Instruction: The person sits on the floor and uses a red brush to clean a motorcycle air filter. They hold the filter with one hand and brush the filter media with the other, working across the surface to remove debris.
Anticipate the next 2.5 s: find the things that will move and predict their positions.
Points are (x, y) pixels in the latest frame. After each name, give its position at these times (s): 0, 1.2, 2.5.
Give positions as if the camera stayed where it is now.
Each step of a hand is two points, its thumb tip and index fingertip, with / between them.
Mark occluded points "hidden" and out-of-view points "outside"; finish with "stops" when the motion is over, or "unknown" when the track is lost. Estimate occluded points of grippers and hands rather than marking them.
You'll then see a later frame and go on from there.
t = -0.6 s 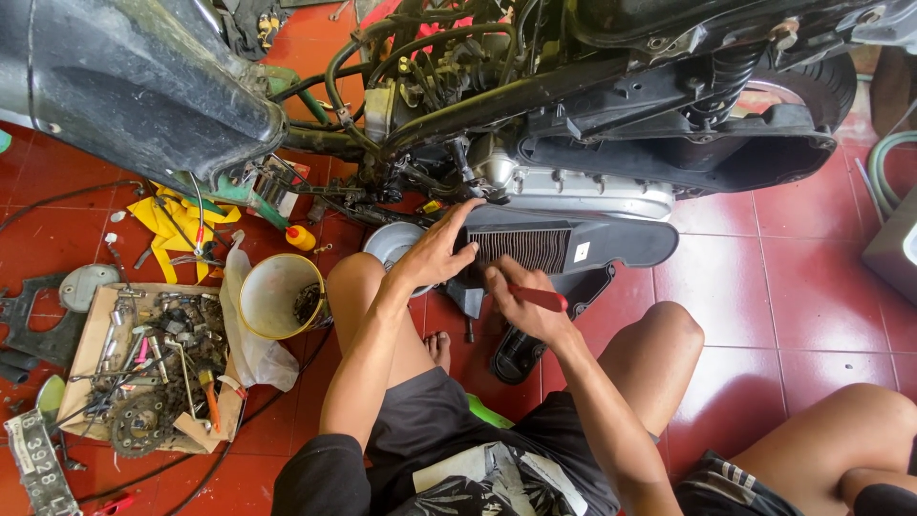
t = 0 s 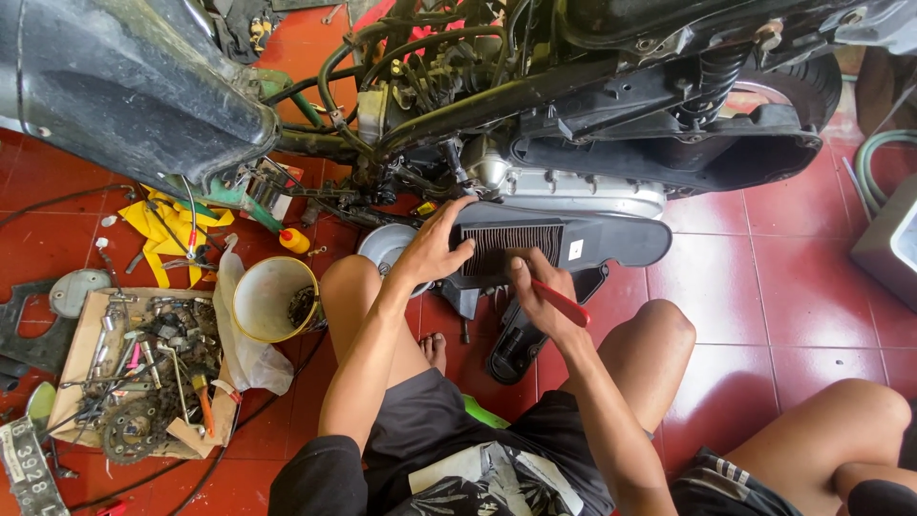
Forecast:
red-handled brush: (552, 298) (585, 291) (583, 281)
left hand: (473, 244)/(475, 196) (510, 233)/(474, 200) (507, 237)/(476, 202)
right hand: (516, 264)/(506, 258) (540, 255)/(527, 252) (548, 251)/(546, 263)

